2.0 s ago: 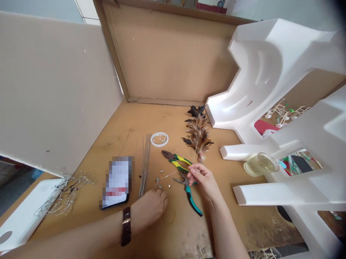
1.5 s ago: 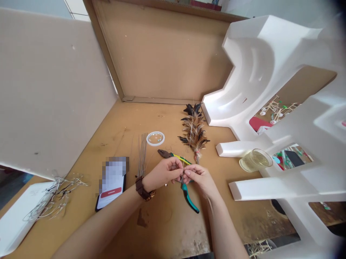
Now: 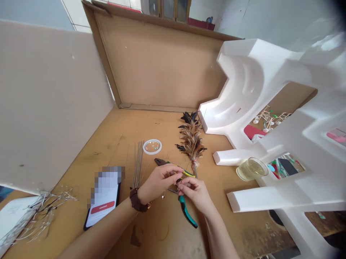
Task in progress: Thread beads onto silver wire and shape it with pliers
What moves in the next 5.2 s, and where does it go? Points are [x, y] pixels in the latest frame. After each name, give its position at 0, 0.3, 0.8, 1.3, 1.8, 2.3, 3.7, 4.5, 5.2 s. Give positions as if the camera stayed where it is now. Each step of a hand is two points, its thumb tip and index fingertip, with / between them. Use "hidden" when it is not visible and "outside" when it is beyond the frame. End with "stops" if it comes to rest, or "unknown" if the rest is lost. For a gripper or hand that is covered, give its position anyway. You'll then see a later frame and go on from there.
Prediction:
teal-handled needle-nose pliers: [183, 201] [183, 201] [182, 194] [193, 187] [197, 191] [194, 188] [193, 188] [193, 187] [195, 178]
thin silver wire: [180, 180] [178, 180] [172, 170] [163, 174] [163, 174] [176, 177] [175, 185] [180, 184] [176, 184]
left hand: [181, 176]/[184, 175] [181, 176]/[184, 179] [177, 170]/[179, 173] [171, 176]/[174, 179] [172, 173]/[174, 176] [181, 182]/[180, 189] [183, 186]/[185, 189] [182, 184]/[183, 188] [180, 185]/[179, 190]
right hand: [179, 185]/[180, 187] [174, 188]/[174, 191] [187, 218]/[190, 187] [197, 208]/[190, 199] [203, 216]/[192, 195] [203, 209]/[190, 196] [201, 205]/[192, 198] [202, 203]/[198, 198] [203, 193]/[200, 191]

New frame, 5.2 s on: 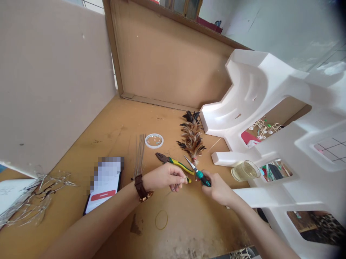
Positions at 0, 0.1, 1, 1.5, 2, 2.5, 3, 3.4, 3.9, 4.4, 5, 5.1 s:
teal-handled needle-nose pliers: [199, 174] [197, 179] [193, 210] [194, 212] [192, 214] [186, 217] [186, 194] stops
thin silver wire: [188, 177] [175, 173] [160, 176] [147, 191] [147, 191] hidden hidden hidden hidden hidden hidden hidden
thin silver wire: hidden hidden hidden hidden [155, 168] [182, 183] [184, 169] [197, 179] [188, 155] [172, 168] [167, 181] [167, 181]
left hand: [187, 179]/[185, 183] [183, 172]/[182, 176] [174, 164]/[173, 167] [166, 182]/[165, 185] [159, 160]/[160, 161] [188, 174]/[186, 180] [177, 159]/[183, 159] [185, 171]/[190, 171] [169, 153]/[172, 149] [165, 170]/[167, 169] [162, 183]/[157, 189] [162, 184]/[157, 190]
right hand: [204, 189]/[202, 186] [204, 193]/[202, 189] [207, 226]/[207, 222] [208, 229]/[207, 224] [208, 230]/[205, 226] [200, 235]/[196, 222] [187, 204]/[186, 185] [208, 184]/[205, 178] [209, 163]/[207, 160] [182, 173]/[180, 177] [173, 184]/[175, 188] [173, 184]/[175, 188]

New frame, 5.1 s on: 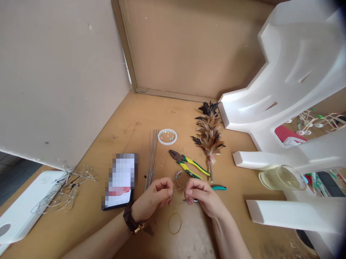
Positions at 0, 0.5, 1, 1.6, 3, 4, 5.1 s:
teal-handled needle-nose pliers: [205, 195] [205, 195] [205, 195] [202, 201] [199, 226] [202, 208] [205, 213]
thin silver wire: [180, 187] [179, 190] [180, 183] [181, 199] [178, 194] [177, 195] [184, 194]
left hand: [174, 190]/[168, 196] [175, 192]/[169, 197] [174, 180]/[176, 185] [173, 183]/[176, 188] [176, 198]/[178, 202] [177, 192]/[176, 200] [175, 193]/[178, 184]
right hand: [187, 192]/[189, 197] [185, 193]/[188, 197] [190, 189]/[186, 183] [210, 218]/[207, 197] outside/[187, 234] [219, 230]/[207, 203] [201, 245]/[188, 210]

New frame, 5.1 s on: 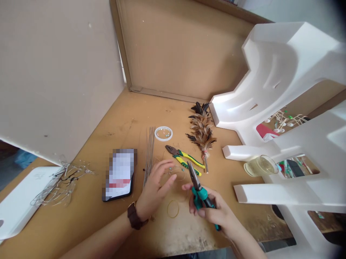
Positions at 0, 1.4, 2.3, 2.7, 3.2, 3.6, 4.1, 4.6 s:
teal-handled needle-nose pliers: [200, 194] [202, 196] [196, 187] [201, 189] [208, 194] [204, 194] [196, 195] [206, 184]
thin silver wire: [183, 177] [181, 180] [177, 177] [178, 179] [178, 178] [180, 178] [181, 179] [188, 192]
left hand: [175, 177]/[177, 170] [179, 179]/[181, 181] [177, 175]/[178, 179] [170, 166]/[171, 168] [172, 168]/[173, 171] [174, 171]/[175, 174] [173, 172]/[175, 173] [181, 180]/[182, 184]
right hand: [198, 213]/[187, 190] [207, 209]/[195, 192] [212, 193]/[198, 177] [207, 201]/[201, 180] [213, 206]/[205, 188] [211, 206]/[202, 188] [201, 205]/[193, 189] [197, 190]/[199, 180]

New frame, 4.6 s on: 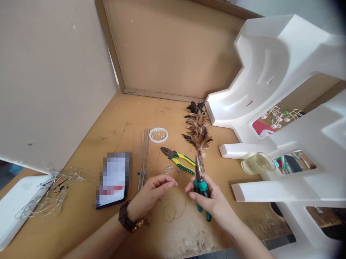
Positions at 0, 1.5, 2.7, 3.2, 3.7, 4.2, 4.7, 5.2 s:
teal-handled needle-nose pliers: [201, 186] [198, 185] [199, 185] [194, 188] [200, 189] [195, 192] [195, 199] [194, 205]
thin silver wire: [182, 194] [173, 186] [174, 182] [171, 182] [173, 182] [172, 185] stops
left hand: [175, 182]/[176, 187] [173, 185]/[171, 190] [168, 182]/[168, 186] [169, 185]/[169, 190] [169, 182]/[169, 187] [171, 184]/[169, 188] stops
right hand: [191, 193]/[193, 182] [201, 185]/[193, 176] [202, 190]/[194, 180] [200, 192]/[191, 184] [202, 196]/[195, 193] [200, 198]/[193, 194] [198, 205]/[193, 206] [191, 218]/[184, 211]

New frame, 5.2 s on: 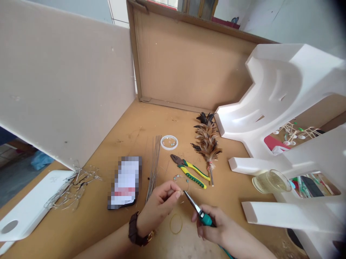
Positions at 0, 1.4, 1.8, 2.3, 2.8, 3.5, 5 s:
teal-handled needle-nose pliers: [204, 218] [203, 218] [207, 213] [201, 205] [196, 196] stops
thin silver wire: [183, 194] [184, 194] [184, 200] [181, 196] [179, 181] [200, 173] [207, 175]
left hand: [182, 191]/[179, 198] [183, 195]/[182, 201] [184, 193]/[181, 199] [177, 180]/[176, 186] [178, 180]/[178, 183] [187, 156]/[187, 156] [206, 172]/[204, 174]
right hand: [201, 232]/[194, 224] [201, 228]/[193, 224] [203, 222]/[198, 218] [203, 211]/[198, 202] [186, 202]/[185, 186] [206, 173]/[202, 175] [209, 179]/[208, 178]

